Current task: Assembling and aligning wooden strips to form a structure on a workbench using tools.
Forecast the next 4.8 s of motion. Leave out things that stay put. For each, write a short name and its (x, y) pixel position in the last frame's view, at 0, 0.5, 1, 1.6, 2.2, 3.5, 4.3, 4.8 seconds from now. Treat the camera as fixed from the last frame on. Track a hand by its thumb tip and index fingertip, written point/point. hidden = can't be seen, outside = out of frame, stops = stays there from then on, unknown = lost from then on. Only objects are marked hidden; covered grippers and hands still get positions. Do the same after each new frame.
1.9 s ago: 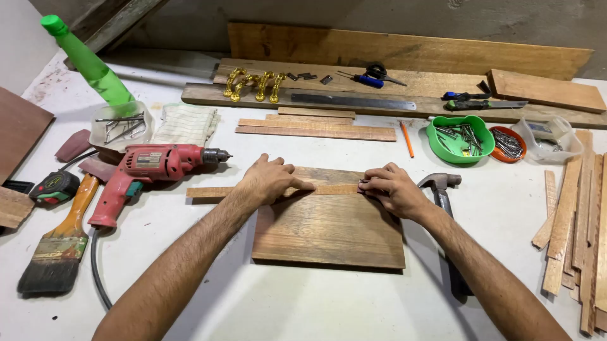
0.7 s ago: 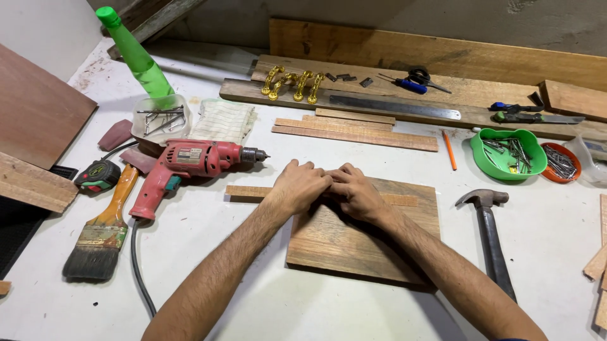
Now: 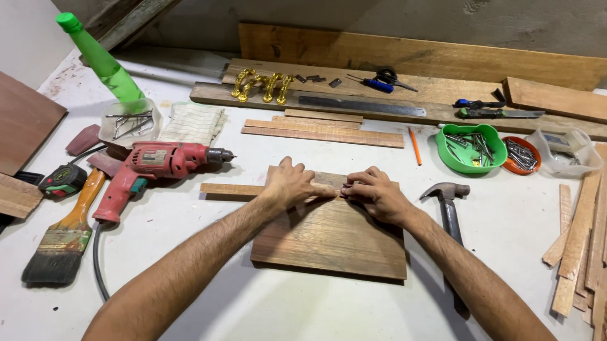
thin wooden strip: (296, 192) (300, 193) (298, 191) (297, 193) (298, 195) (288, 193) (344, 208) (346, 209)
folded maroon sandpaper: (347, 190) (391, 197) (336, 193) (302, 190) (376, 201) (303, 192) (355, 210) (312, 191)
left hand: (306, 205)/(335, 193) (301, 216)/(339, 192) (280, 196)/(281, 189) (282, 192)/(297, 176) (295, 200)/(325, 195) (274, 196)/(260, 183) (286, 199)/(284, 187) (284, 202)/(286, 188)
right hand: (351, 201)/(344, 194) (393, 208)/(385, 202) (342, 204)/(331, 198) (314, 203)/(299, 197) (377, 211)/(370, 204) (306, 201)/(300, 196) (355, 220)/(351, 214) (313, 198)/(311, 193)

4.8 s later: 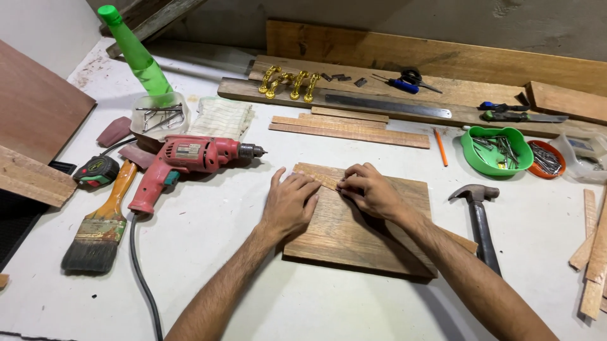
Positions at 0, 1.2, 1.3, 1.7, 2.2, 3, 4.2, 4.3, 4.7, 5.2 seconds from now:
thin wooden strip: (377, 206) (376, 200) (377, 201) (380, 205) (384, 205) (379, 201) (384, 205) (387, 205) (392, 214) (376, 234)
folded maroon sandpaper: (342, 187) (301, 165) (304, 167) (338, 182) (360, 192) (303, 166) (357, 191) (365, 196) (373, 198) (360, 207)
left hand: (316, 196)/(318, 183) (320, 203)/(312, 184) (320, 204)/(314, 179) (315, 198)/(314, 181) (314, 176)/(311, 171) (293, 141)/(298, 139) (340, 178)/(309, 161) (345, 181)/(310, 160) (337, 192)/(322, 156) (326, 185)/(314, 168)
right hand: (343, 194)/(340, 189) (300, 168)/(295, 162) (307, 170)/(300, 163) (340, 189)/(334, 183) (362, 203)/(354, 195) (301, 174)/(297, 166) (357, 202)/(355, 195) (366, 206)/(364, 200) (373, 200)/(370, 194) (358, 207)/(358, 205)

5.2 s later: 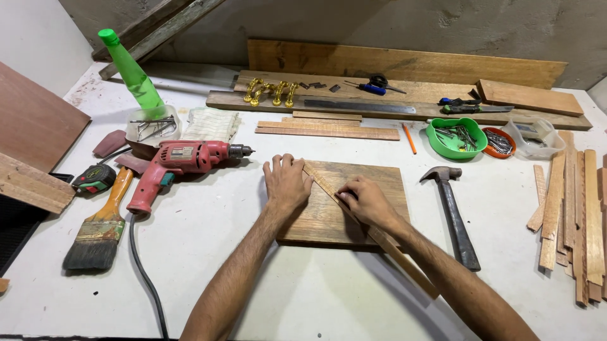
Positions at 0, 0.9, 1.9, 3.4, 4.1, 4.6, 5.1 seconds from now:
thin wooden strip: (360, 220) (354, 224) (356, 228) (360, 232) (328, 183) stops
folded maroon sandpaper: (343, 196) (297, 162) (328, 192) (330, 194) (300, 182) (340, 180) (351, 182)
left hand: (311, 180)/(299, 166) (315, 192)/(283, 159) (297, 174)/(300, 167) (319, 180)/(292, 172) (283, 191)/(288, 179) (292, 187)/(295, 183) (341, 181)/(348, 171)
right hand: (341, 197)/(341, 195) (294, 161)/(294, 158) (326, 196)/(323, 191) (329, 199)/(327, 194) (304, 190)/(294, 185) (347, 188)/(338, 184) (354, 190)/(350, 186)

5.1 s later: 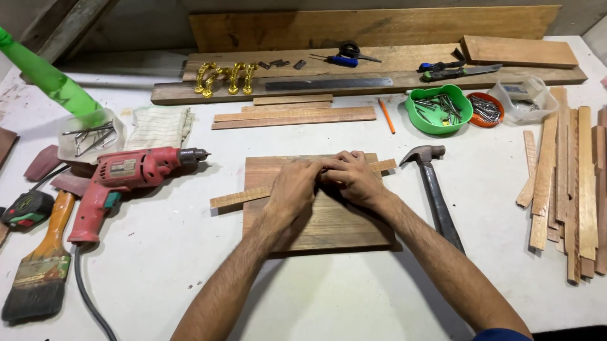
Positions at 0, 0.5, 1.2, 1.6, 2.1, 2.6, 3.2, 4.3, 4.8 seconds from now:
thin wooden strip: (303, 184) (304, 184) (248, 207) (238, 212) (234, 212) (171, 211) (132, 189) (286, 144) (291, 129)
folded maroon sandpaper: (325, 176) (342, 171) (304, 174) (318, 171) (340, 165) (266, 165) (179, 200) (189, 194) (189, 194)
left hand: (313, 178)/(319, 166) (317, 184)/(316, 181) (294, 184)/(291, 178) (285, 191)/(284, 187) (259, 211)/(259, 182) (169, 212)/(169, 206) (125, 234)/(111, 216) (292, 149)/(299, 135) (292, 133)/(293, 123)
right hand: (329, 184)/(325, 182) (349, 180)/(339, 176) (311, 187)/(300, 181) (325, 177)/(315, 174) (338, 164)/(334, 161) (264, 173)/(258, 167) (177, 207)/(173, 205) (331, 136)/(328, 127) (332, 130)/(329, 125)

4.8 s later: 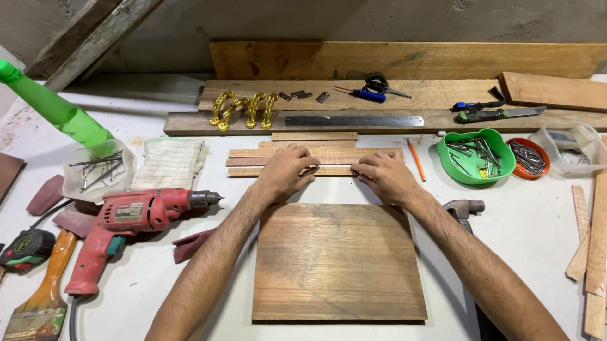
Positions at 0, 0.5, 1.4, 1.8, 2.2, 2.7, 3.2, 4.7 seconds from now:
thin wooden strip: (598, 232) (598, 232) (598, 232) (598, 232) (598, 232) outside outside (497, 181)
left hand: (314, 178)/(316, 167) (309, 171)/(309, 170) (404, 219)/(406, 215) (517, 272)/(524, 267) (594, 292)/(605, 275) outside outside/(600, 237) (402, 231)/(402, 218)
right hand: (357, 177)/(354, 170) (357, 173)/(352, 169) (481, 222)/(476, 215) (567, 280)/(567, 267) outside outside outside (460, 193)/(446, 196)

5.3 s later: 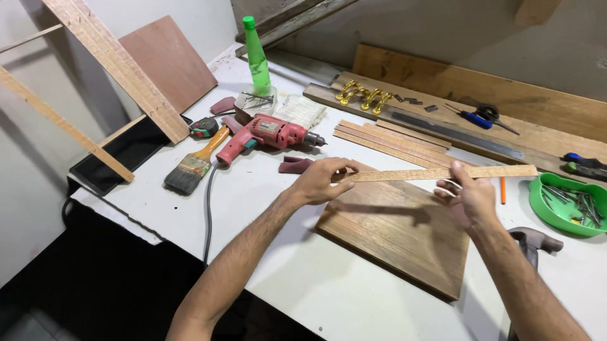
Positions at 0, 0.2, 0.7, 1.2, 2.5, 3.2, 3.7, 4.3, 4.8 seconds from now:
thin wooden strip: (438, 173) (417, 174) (411, 197) (405, 195) (392, 191) (397, 194) (397, 196) (396, 198) (391, 197)
folded maroon sandpaper: (295, 166) (295, 166) (295, 166) (295, 166) (422, 188) (397, 202) (397, 203) (470, 215) (445, 214)
left hand: (353, 185)/(356, 170) (337, 184)/(340, 172) (340, 192)/(344, 183) (340, 191)/(344, 182) (399, 205)/(402, 188) (375, 194)/(372, 190) (374, 196)/(378, 189) (378, 199)/(374, 197) (398, 203)/(391, 193)
right hand: (458, 164)/(452, 169) (471, 170)/(502, 162) (469, 202)/(486, 199) (459, 205)/(469, 198) (419, 185)/(433, 163) (402, 206)/(392, 191) (389, 208)/(381, 188) (473, 219)/(463, 201) (443, 216)/(437, 200)

